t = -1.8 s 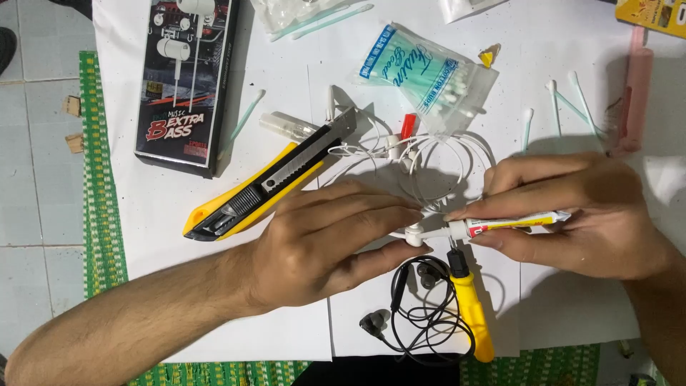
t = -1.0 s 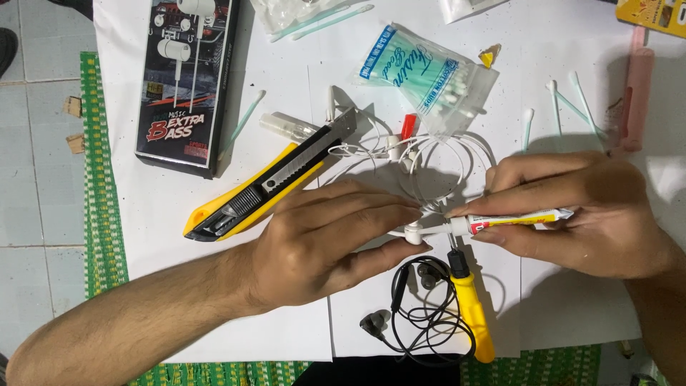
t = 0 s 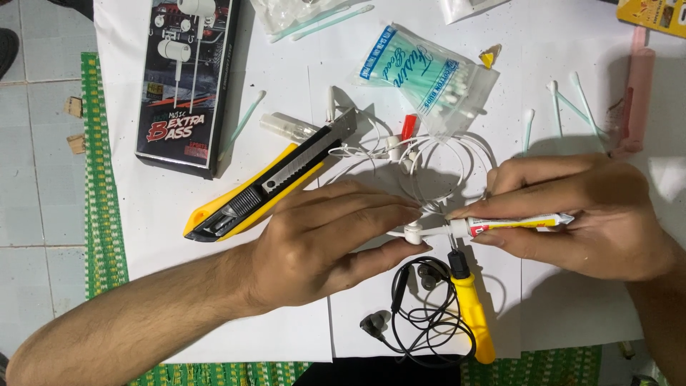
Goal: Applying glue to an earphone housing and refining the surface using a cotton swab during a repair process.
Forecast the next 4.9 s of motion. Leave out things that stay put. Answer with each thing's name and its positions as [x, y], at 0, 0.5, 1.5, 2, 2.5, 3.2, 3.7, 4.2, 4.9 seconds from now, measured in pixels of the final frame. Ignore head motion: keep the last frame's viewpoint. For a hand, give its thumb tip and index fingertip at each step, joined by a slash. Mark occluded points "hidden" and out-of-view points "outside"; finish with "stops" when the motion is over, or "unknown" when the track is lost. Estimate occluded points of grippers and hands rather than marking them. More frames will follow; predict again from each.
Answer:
white wired earphone: [413, 234] [413, 234] [413, 234] [414, 235] [414, 233] [410, 229] [406, 216] [406, 214] [410, 220]
yellow and red glue tube: [502, 224] [507, 223] [502, 224] [495, 226] [503, 221] [564, 170] [608, 70] [592, 43] [561, 48]
left hand: [412, 255]/[407, 224] [412, 257]/[406, 226] [411, 258]/[404, 229] [413, 257]/[406, 229] [414, 258]/[407, 224] [411, 258]/[404, 225] [407, 241]/[404, 205] [405, 236]/[403, 204] [413, 243]/[409, 210]
right hand: [494, 241]/[472, 212] [495, 242]/[473, 212] [487, 244]/[464, 212] [481, 245]/[458, 217] [489, 241]/[466, 211] [528, 201]/[536, 157] [591, 61]/[633, 63] [575, 40]/[617, 24] [521, 165]/[530, 166]

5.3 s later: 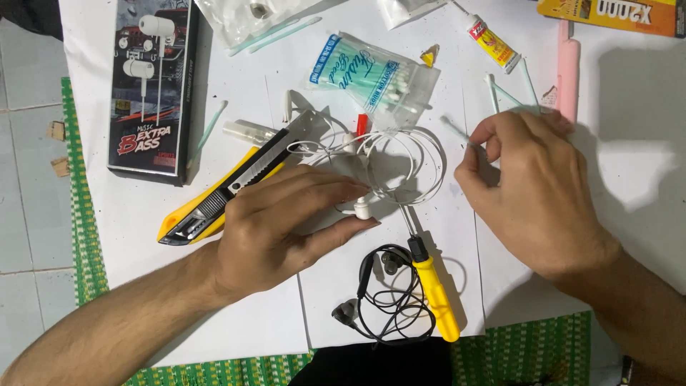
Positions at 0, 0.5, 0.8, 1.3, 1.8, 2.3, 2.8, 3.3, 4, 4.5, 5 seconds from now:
mint green cotton swab: [464, 136] [418, 205] [411, 211] [401, 207] [397, 212] [393, 215] [385, 213] [383, 213] [387, 212] [389, 214] [393, 216]
right hand: [480, 161]/[482, 148] [445, 221]/[426, 202] [445, 218]/[443, 194] [437, 217]/[441, 189] [427, 220]/[419, 196] [425, 227]/[413, 202] [419, 224]/[409, 203] [415, 225]/[408, 203] [420, 225]/[410, 202] [424, 223]/[414, 200] [427, 223]/[418, 209]

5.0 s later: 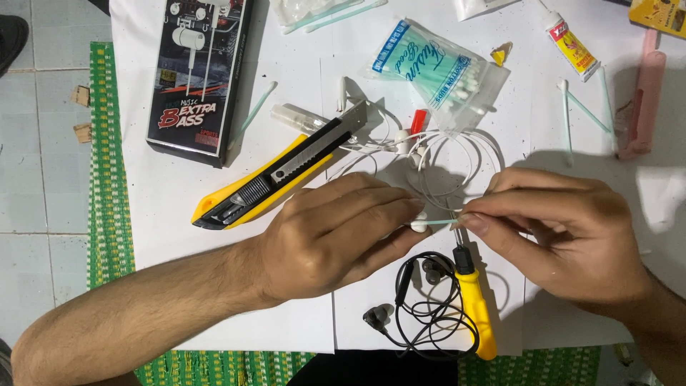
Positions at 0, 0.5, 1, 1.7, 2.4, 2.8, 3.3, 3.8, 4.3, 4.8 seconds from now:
mint green cotton swab: [446, 222] [446, 222] [451, 219] [459, 214] [459, 213] [459, 219] [456, 221] [446, 220] [438, 220] [437, 221]
left hand: [419, 233]/[411, 216] [418, 233]/[411, 214] [417, 232]/[408, 213] [422, 246]/[418, 215] [421, 252]/[418, 217] [420, 256]/[416, 221] [422, 255]/[415, 219] [420, 233]/[411, 210] [419, 229]/[416, 207] [418, 222]/[412, 201]
right hand: [474, 231]/[466, 216] [476, 230]/[466, 219] [482, 225]/[471, 214] [486, 214]/[476, 208] [484, 215]/[472, 210] [482, 224]/[471, 222] [483, 223]/[471, 216] [471, 229]/[470, 210] [457, 233]/[460, 210] [457, 235]/[459, 213]

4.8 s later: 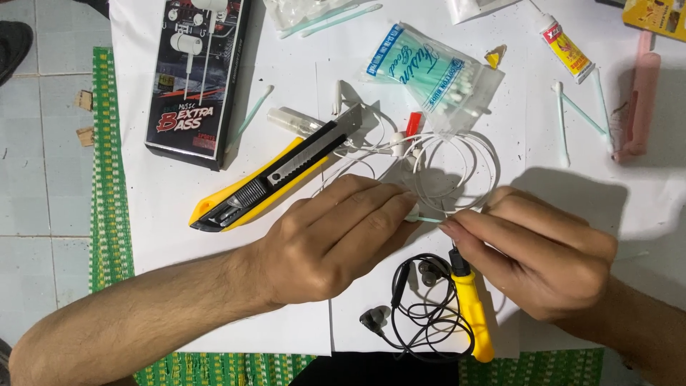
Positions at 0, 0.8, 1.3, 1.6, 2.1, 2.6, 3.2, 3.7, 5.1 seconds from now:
white wired earphone: [414, 213] [413, 217] [414, 222] [417, 230] [417, 230] [422, 232] [418, 224] [420, 230] [414, 226]
mint green cotton swab: [433, 221] [437, 221] [455, 214] [455, 221] [444, 227] [441, 230] [446, 228] [443, 234] [444, 229]
left hand: [414, 223]/[407, 202] [415, 229]/[406, 210] [414, 232]/[406, 213] [417, 255]/[415, 219] [414, 255]/[417, 214] [416, 258]/[424, 220] [411, 252]/[419, 211] [409, 255]/[421, 215] [411, 245]/[415, 216]
right hand: [453, 235]/[455, 213] [461, 230]/[463, 211] [479, 220]/[482, 197] [482, 225]/[481, 204] [468, 241]/[460, 220] [458, 247]/[455, 225] [465, 244]/[463, 227] [464, 245]/[458, 229] [472, 243]/[465, 217]

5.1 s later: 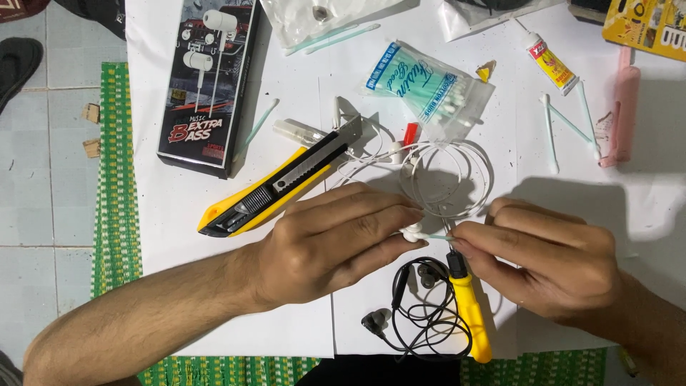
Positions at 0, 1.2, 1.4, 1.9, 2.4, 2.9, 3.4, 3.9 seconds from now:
white wired earphone: [411, 233] [410, 222] [414, 216] [412, 214] [405, 220] [415, 227] [415, 239] [415, 240]
left hand: [408, 251]/[411, 223] [408, 238]/[410, 215] [407, 231]/[410, 213] [404, 232]/[407, 212] [408, 235]/[404, 210] [416, 242]/[410, 221] [412, 261]/[417, 230] [411, 262]/[414, 231]
right hand: [468, 251]/[461, 225] [457, 248]/[453, 227] [454, 245]/[453, 227] [452, 246]/[450, 232] [461, 246]/[458, 231] [459, 247]/[455, 225] [470, 253]/[459, 230] [473, 246]/[461, 249]

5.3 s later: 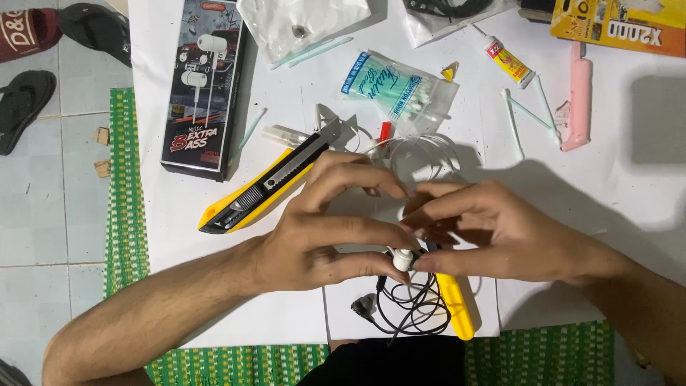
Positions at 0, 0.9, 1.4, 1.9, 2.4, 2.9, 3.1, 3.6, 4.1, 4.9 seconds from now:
white wired earphone: [403, 258] [398, 244] [397, 255] [400, 264] [400, 261] [399, 248] [393, 243] [366, 195] [361, 202] [373, 212]
mint green cotton swab: hidden hidden hidden hidden hidden [443, 203] [471, 189] stops
left hand: [394, 283]/[398, 252] [392, 253]/[399, 237] [390, 279]/[393, 255] [390, 289]/[396, 257] [392, 268]/[402, 251] [389, 266]/[397, 245] [390, 261]/[392, 240] [371, 216]/[363, 184] [366, 223]/[360, 190] [376, 232]/[374, 203]
right hand: [429, 274]/[410, 255] [415, 258]/[401, 244] [427, 270]/[402, 225] [416, 282]/[405, 258] [415, 278]/[410, 253] [458, 219]/[435, 186] [483, 132]/[496, 121] [503, 101]/[513, 83] [627, 59]/[622, 62] [509, 64]/[515, 63]

